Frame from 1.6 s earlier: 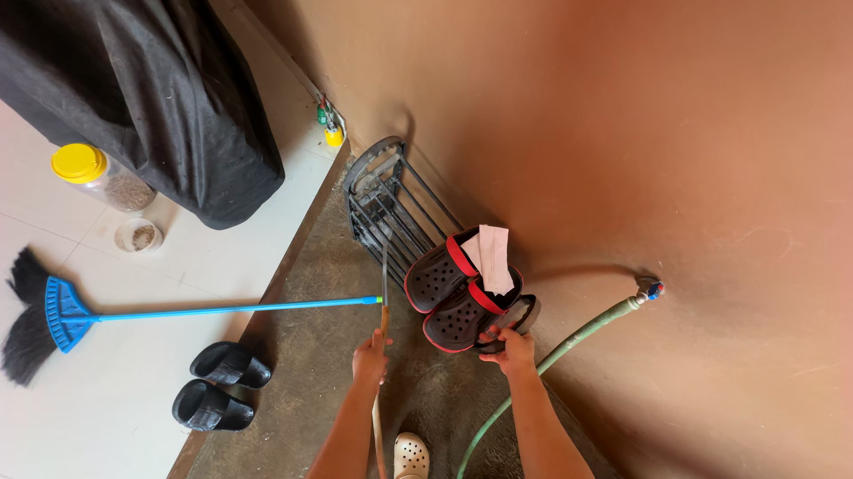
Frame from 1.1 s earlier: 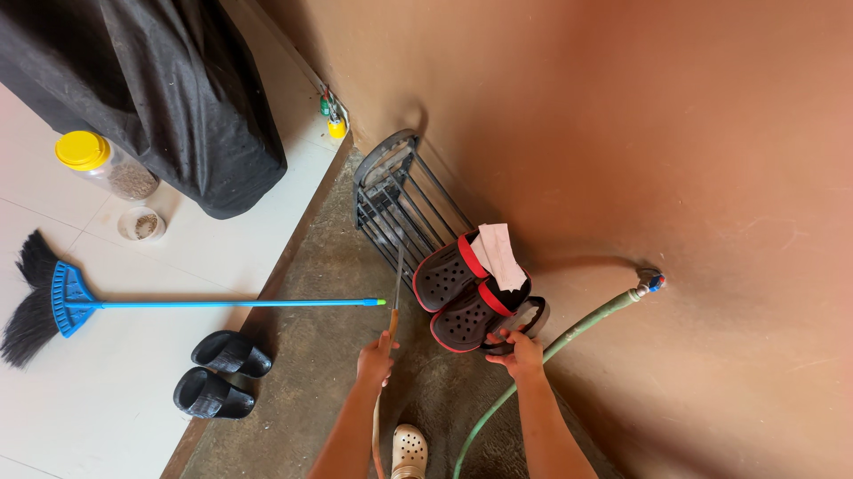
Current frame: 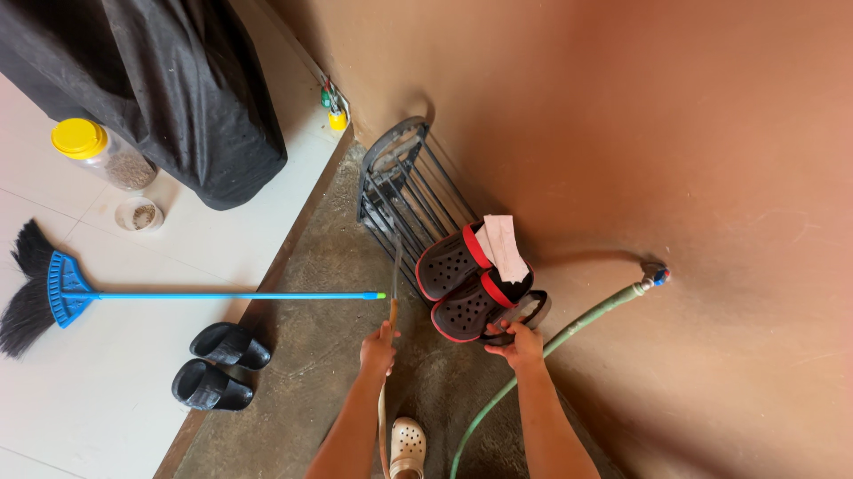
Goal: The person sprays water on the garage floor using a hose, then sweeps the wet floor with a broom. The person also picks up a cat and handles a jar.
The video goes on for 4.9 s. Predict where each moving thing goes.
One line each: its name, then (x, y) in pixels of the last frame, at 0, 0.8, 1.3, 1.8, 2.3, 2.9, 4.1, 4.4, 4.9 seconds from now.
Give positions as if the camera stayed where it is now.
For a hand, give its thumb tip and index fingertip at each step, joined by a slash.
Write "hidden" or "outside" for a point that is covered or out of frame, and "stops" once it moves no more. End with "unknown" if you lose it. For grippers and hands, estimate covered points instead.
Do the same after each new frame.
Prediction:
green and tan garden hose: (382, 397) (383, 377) (380, 375) (380, 372) (384, 371) (407, 380) (413, 309) (407, 292) (419, 281)
left hand: (387, 321)/(398, 335) (394, 299)/(391, 295) (388, 292)/(382, 272) (386, 291)/(382, 279) (385, 298)/(378, 282) (410, 315)/(409, 323) (328, 335)/(324, 332) (307, 304)/(307, 310) (279, 275)/(269, 288)
right hand: (509, 328)/(518, 326) (510, 330)/(519, 326) (511, 335)/(520, 329) (508, 331)/(517, 325) (504, 322)/(512, 316) (436, 350)/(443, 344) (423, 303)/(427, 305) (419, 288)/(423, 285) (431, 272)/(434, 271)

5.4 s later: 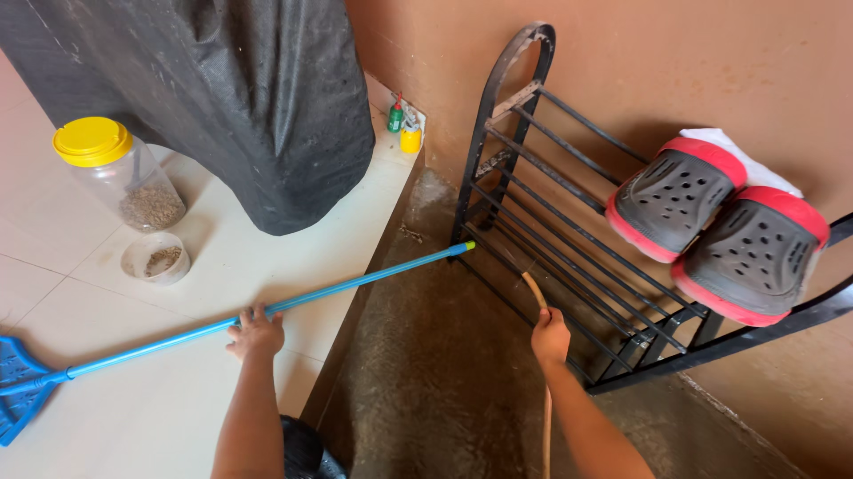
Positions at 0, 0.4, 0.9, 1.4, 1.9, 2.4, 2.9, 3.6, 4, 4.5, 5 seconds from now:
green and tan garden hose: (544, 309) (539, 308) (530, 311) (532, 307) (553, 353) (596, 348) (596, 348) (596, 348) (553, 408) (541, 365) (549, 427)
blue broom with black bristles: (200, 331) (175, 338) (160, 368) (221, 314) stops
small scrap of debris: (411, 234) (411, 234) (411, 234) (411, 234) (411, 234) hidden hidden (478, 342) hidden hidden hidden
left hand: (277, 315)/(263, 303) (248, 316)/(222, 313) (310, 293)/(282, 280) (345, 300)/(304, 279) (372, 320)/(383, 286) (370, 315)/(396, 290) (372, 322)/(392, 291) (458, 318)/(457, 328) (434, 337)/(444, 352) (436, 392)/(451, 396) (404, 454)/(407, 440)
right hand: (545, 309)/(545, 309) (541, 309)/(543, 310) (533, 310)/(535, 311) (532, 312)/(536, 313) (511, 327)/(523, 308) (452, 252)/(438, 223) (464, 292)/(455, 274) (469, 319)/(472, 326) (540, 362)/(562, 346) (524, 373)/(531, 360) (534, 444)/(528, 435)

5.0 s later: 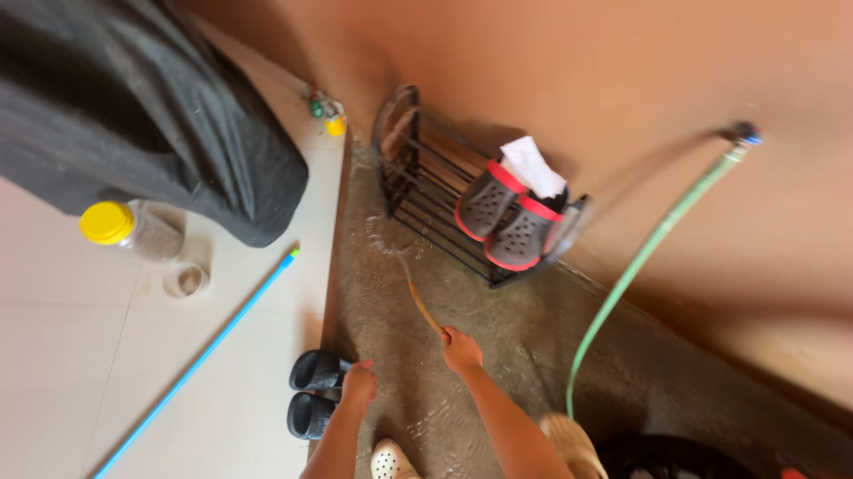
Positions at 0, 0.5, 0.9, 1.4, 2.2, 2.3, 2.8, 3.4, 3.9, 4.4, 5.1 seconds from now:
green and tan garden hose: (437, 327) (570, 417) outside outside outside outside outside outside outside hidden hidden
left hand: (371, 364)/(372, 356) (421, 418)/(417, 404) outside outside outside outside outside outside outside outside outside
right hand: (444, 335)/(443, 331) (561, 400)/(556, 400) outside outside outside outside outside outside outside outside outside

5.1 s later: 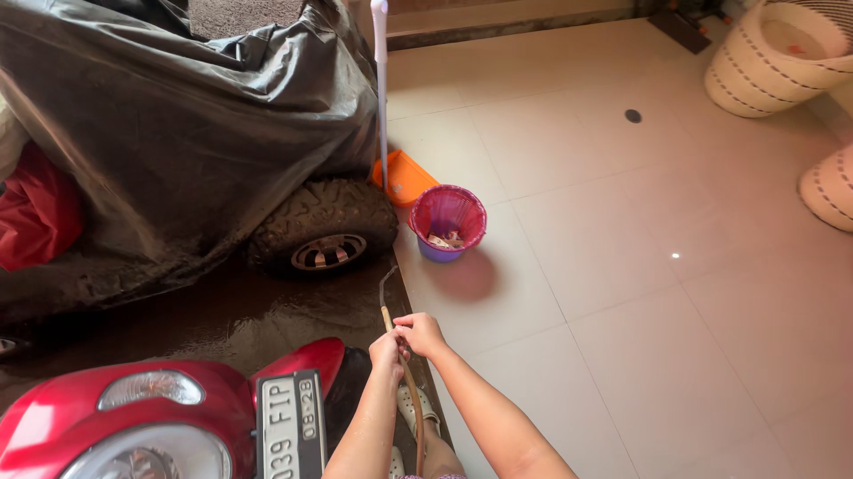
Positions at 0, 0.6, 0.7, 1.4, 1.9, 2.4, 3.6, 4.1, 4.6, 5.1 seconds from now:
green and tan garden hose: (413, 392) (376, 378) (365, 381) (382, 384) (474, 391) (539, 445) outside outside outside outside
small scrap of debris: (397, 335) (447, 265) (453, 245) hidden hidden hidden hidden hidden hidden hidden
left hand: (403, 326)/(404, 330) (344, 323)/(355, 323) (332, 326)/(343, 326) (332, 317)/(347, 331) (363, 345)/(367, 343) (382, 430)/(390, 425) outside outside outside outside
right hand: (399, 327)/(397, 319) (455, 254)/(457, 254) (460, 237)/(461, 235) (363, 350)/(359, 354) (439, 316)/(436, 325) (482, 399)/(481, 409) outside outside outside outside

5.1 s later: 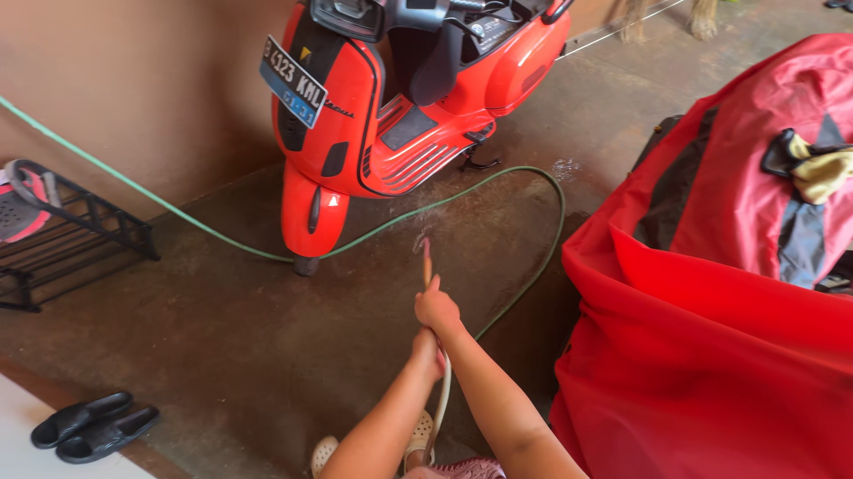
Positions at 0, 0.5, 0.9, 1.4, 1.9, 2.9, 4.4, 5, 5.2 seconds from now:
green and tan garden hose: (444, 366) (440, 401) (394, 432) (374, 412) (415, 398) (462, 345) (277, 269) stops
left hand: (438, 323)/(445, 326) (381, 325)/(387, 328) (323, 329)/(329, 326) (253, 350)/(265, 346) (349, 342)/(361, 340) (451, 375)/(435, 382) (316, 295)/(319, 299) (134, 260)/(150, 259) (125, 241)/(140, 242)
right hand: (419, 293)/(436, 279) (403, 344)/(400, 333) (353, 358)/(350, 348) (350, 342)/(351, 337) (426, 333)/(432, 315) (502, 304)/(525, 304) (370, 279)/(374, 278) (195, 215)/(200, 216) (178, 192)/(181, 194)

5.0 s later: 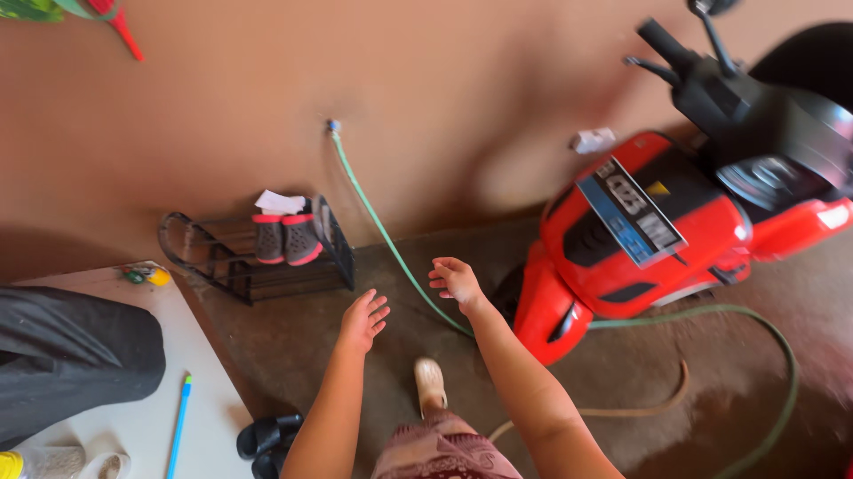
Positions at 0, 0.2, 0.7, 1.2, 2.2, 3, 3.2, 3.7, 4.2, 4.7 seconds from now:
green and tan garden hose: (733, 310) (733, 310) (733, 310) (733, 310) (366, 250) (438, 317) (498, 324) (518, 269) (488, 273) (506, 66)
blue tap handle: (332, 125) (332, 125) (332, 125) (314, 128) (320, 102) stops
left hand: (371, 293)/(375, 291) (359, 271)/(363, 270) (337, 219)/(337, 221) (311, 220)/(314, 223) (363, 223)/(358, 228) (398, 279)/(387, 267) (483, 335)/(483, 329) (415, 195)/(412, 196) (535, 288)/(526, 293) (396, 13)/outside
right hand: (437, 266)/(433, 263) (418, 237)/(414, 236) (363, 179)/(364, 176) (344, 182)/(339, 174) (369, 233)/(362, 259) (483, 377)/(494, 379) (515, 348)/(527, 345) (664, 410)/(645, 419) (560, 262)/(570, 274) outside/(637, 476)

